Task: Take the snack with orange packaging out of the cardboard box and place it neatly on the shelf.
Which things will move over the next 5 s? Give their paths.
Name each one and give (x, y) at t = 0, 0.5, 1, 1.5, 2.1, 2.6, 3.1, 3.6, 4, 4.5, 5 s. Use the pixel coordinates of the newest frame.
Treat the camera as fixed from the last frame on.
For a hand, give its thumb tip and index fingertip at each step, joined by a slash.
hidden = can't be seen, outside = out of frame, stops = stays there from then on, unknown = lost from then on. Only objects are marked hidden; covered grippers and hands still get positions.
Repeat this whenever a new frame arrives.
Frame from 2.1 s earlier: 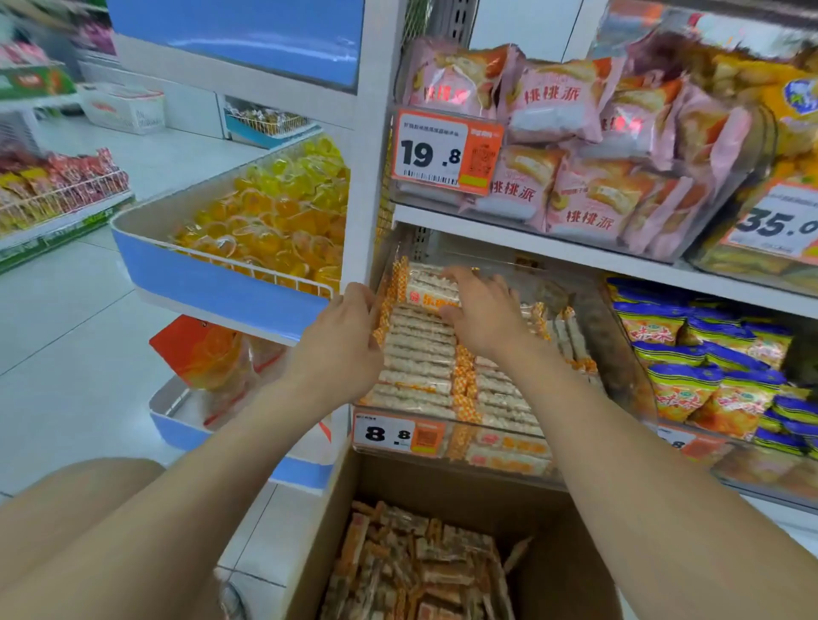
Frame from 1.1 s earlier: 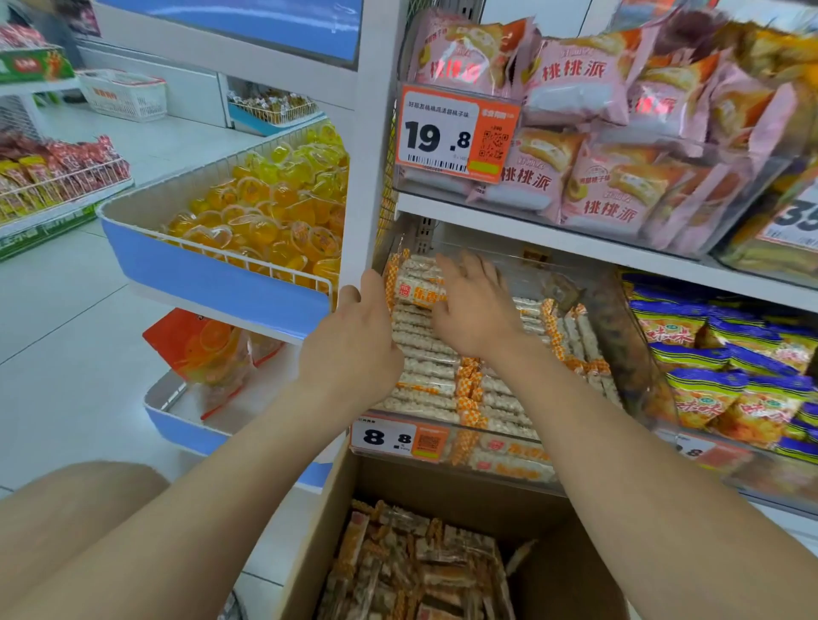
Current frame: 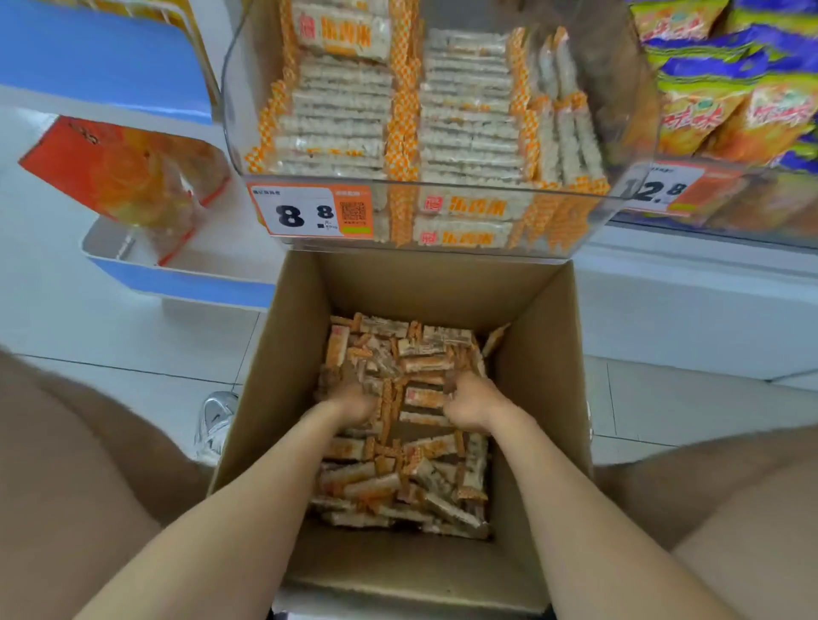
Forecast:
orange and white snack packet: hidden (389, 373) (389, 378) (388, 370) (372, 309) (373, 139) (352, 3) hidden hidden hidden hidden
orange and white snack packet: hidden (431, 404) (431, 380) (421, 345) (409, 307) (395, 193) (362, 60) (336, 54) (335, 60) (335, 57) (344, 64)
left hand: (368, 399)/(347, 358) (399, 450)/(396, 396) (388, 388)/(378, 374) (380, 370)/(399, 373) (384, 302)/(405, 297) (365, 195)/(372, 122) (295, 32)/outside (293, 106)/(255, 44) (295, 111)/(247, 21) (278, 101)/(246, 38) (373, 392)/(370, 388)
right hand: (451, 405)/(447, 391) (410, 433)/(447, 404) (455, 377)/(444, 389) (430, 351)/(426, 358) (389, 331)/(440, 245) (435, 158)/(428, 83) (392, 45)/outside (380, 62)/(350, 15) (346, 55)/outside (356, 45)/outside (416, 392)/(432, 397)

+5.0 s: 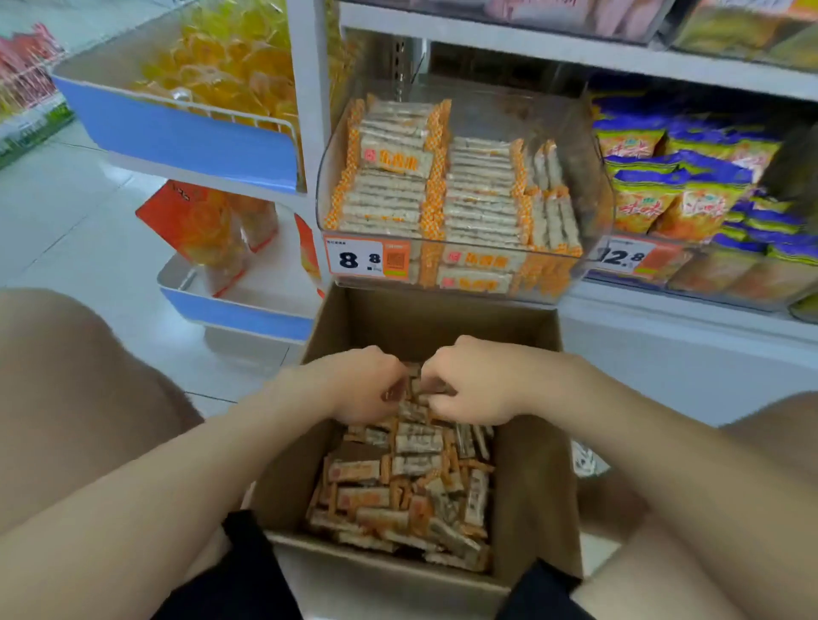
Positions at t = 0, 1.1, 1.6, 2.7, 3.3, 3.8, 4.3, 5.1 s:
orange and white snack packet: hidden (408, 446) (406, 387) (410, 312) (409, 138) (374, 154) (380, 157) (383, 153)
orange and white snack packet: hidden (431, 449) (442, 403) (416, 337) (409, 165) (376, 175) (381, 177) (385, 180)
left hand: (398, 402)/(396, 400) (414, 459)/(408, 443) (383, 369)/(384, 390) (423, 286)/(412, 322) (369, 147)/(368, 138) (351, 212)/(333, 181) (352, 207)/(334, 183) (394, 271)/(390, 268)
right hand: (435, 398)/(446, 405) (440, 457)/(456, 450) (447, 401)/(457, 400) (436, 326)/(450, 318) (429, 169)/(432, 133) (403, 188)/(389, 145) (408, 182)/(410, 112) (435, 297)/(420, 291)

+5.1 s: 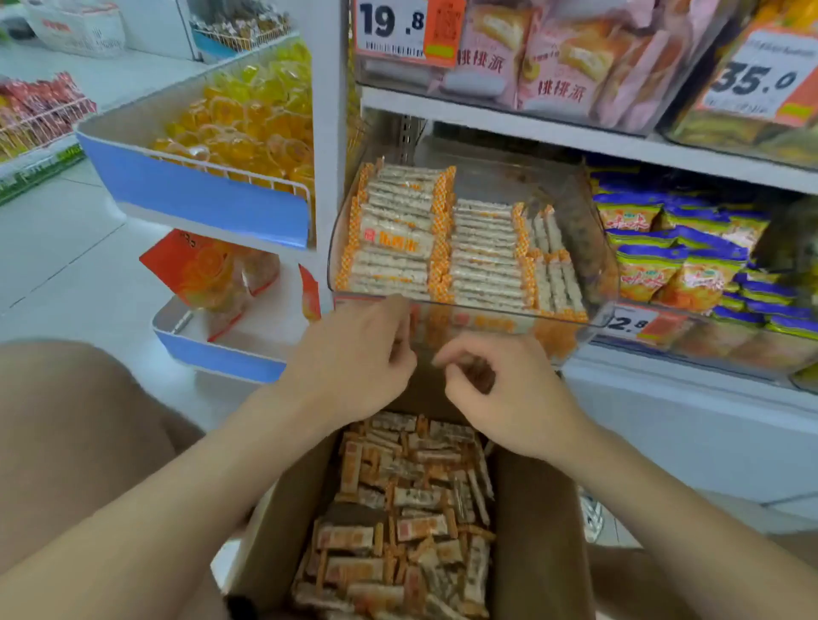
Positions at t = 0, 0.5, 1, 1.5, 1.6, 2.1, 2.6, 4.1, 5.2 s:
orange and white snack packet: hidden hidden hidden (382, 505) (388, 494) (409, 456) (417, 401) (384, 247) hidden
orange and white snack packet: hidden hidden (419, 535) (430, 497) (438, 493) (433, 473) (438, 433) (384, 263) hidden
left hand: (405, 341)/(401, 338) (396, 518)/(389, 516) (346, 546)/(366, 527) (384, 501)/(388, 479) (380, 495)/(396, 464) (411, 437)/(423, 445) (438, 438)/(437, 412) (334, 269)/(337, 249) (399, 540)/(401, 532)
right hand: (446, 369)/(430, 362) (444, 533)/(451, 536) (430, 572)/(428, 563) (441, 482)/(444, 477) (441, 485)/(444, 472) (449, 452)/(451, 456) (420, 430)/(447, 345) (411, 272)/(401, 216) (457, 541)/(458, 537)

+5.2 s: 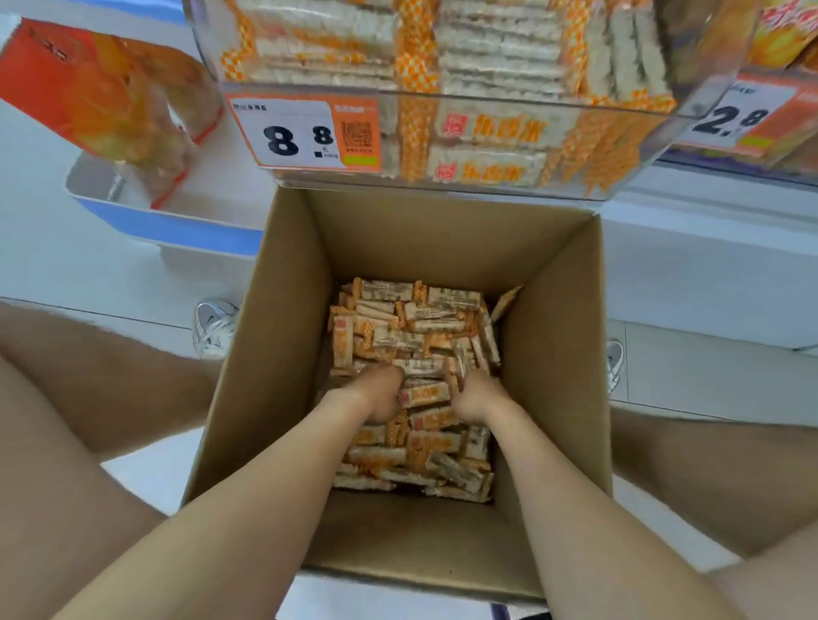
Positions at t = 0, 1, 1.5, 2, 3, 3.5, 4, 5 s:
orange and white snack packet: hidden (394, 380) (386, 377) (388, 347) (434, 279) (401, 181) outside hidden
orange and white snack packet: hidden (413, 399) (400, 403) (419, 370) (443, 302) (381, 215) (323, 40) (314, 31)
left hand: (397, 401)/(401, 393) (373, 392)/(378, 368) (359, 390)/(366, 372) (376, 364)/(378, 343) (399, 313)/(411, 280) (349, 193)/(385, 136) outside outside
right hand: (459, 399)/(460, 394) (440, 396)/(442, 356) (407, 379)/(434, 333) (449, 340)/(453, 322) (469, 297)/(482, 262) (401, 239)/(418, 166) (369, 34)/outside outside

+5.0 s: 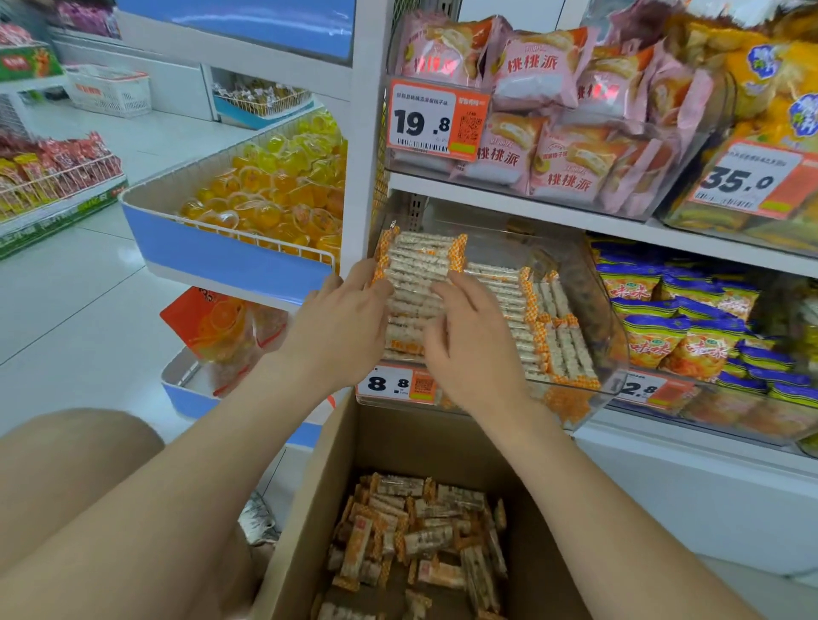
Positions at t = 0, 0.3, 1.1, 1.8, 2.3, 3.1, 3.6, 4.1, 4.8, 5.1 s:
orange and white snack packet: hidden hidden hidden (392, 580) (414, 531) (443, 364) (400, 327) (387, 333) (406, 342) (405, 343)
orange and white snack packet: hidden hidden hidden (434, 608) (461, 548) (468, 436) (422, 358) (427, 338) (469, 323) (461, 329)
left hand: (382, 308)/(383, 292) (432, 396)/(428, 398) outside (385, 564)/(400, 564) (414, 530)/(413, 513) (465, 417)/(467, 386) (369, 322)/(375, 308) (373, 321)/(382, 309) (378, 334)/(368, 315) (391, 338)/(384, 321)
right hand: (437, 316)/(434, 288) (461, 484)/(437, 477) outside (436, 589)/(424, 583) (472, 526)/(462, 525) (469, 419)/(467, 373) (428, 374)/(421, 340) (423, 334)/(423, 309) (456, 343)/(466, 297) (441, 340)/(457, 312)

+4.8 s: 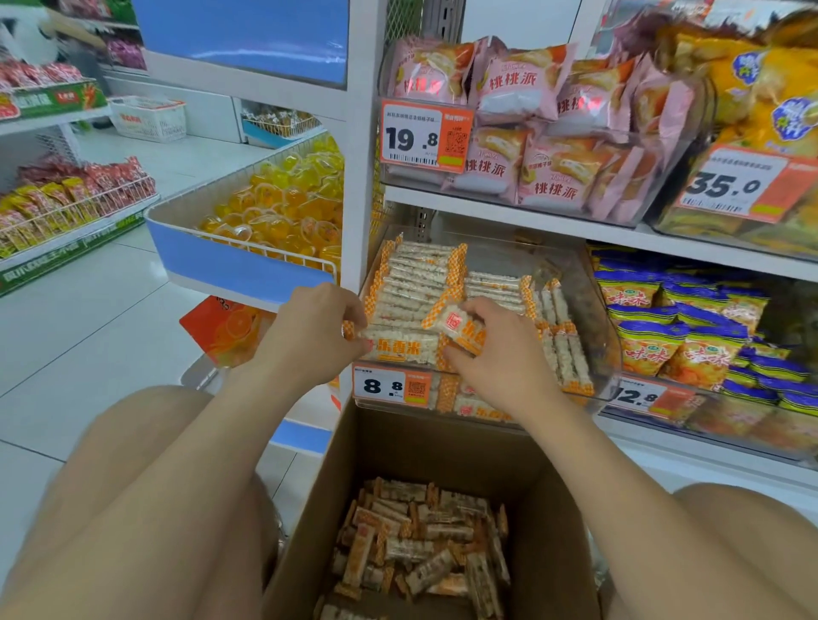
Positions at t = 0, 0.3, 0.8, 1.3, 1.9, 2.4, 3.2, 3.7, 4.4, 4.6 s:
orange and white snack packet: (460, 327) (453, 333) (495, 312) (489, 311) (497, 270) (481, 264) (495, 272) hidden hidden hidden
orange and white snack packet: hidden hidden hidden hidden hidden hidden hidden hidden (455, 510) (466, 523)
left hand: (371, 337)/(362, 319) (383, 341)/(377, 325) (434, 358)/(432, 299) (473, 349)/(451, 291) (482, 268)/(475, 255) (467, 268)/(457, 242) (442, 509)/(447, 497) (408, 520)/(417, 479) (413, 501)/(415, 497) (417, 503)/(427, 499)
right hand: (445, 346)/(456, 302) (431, 343)/(449, 317) (509, 337)/(498, 328) (506, 318)/(500, 301) (529, 272)/(515, 257) (508, 289)/(492, 257) (495, 499)/(480, 488) (473, 532)/(465, 502) (455, 525)/(457, 506) (467, 520)/(471, 508)

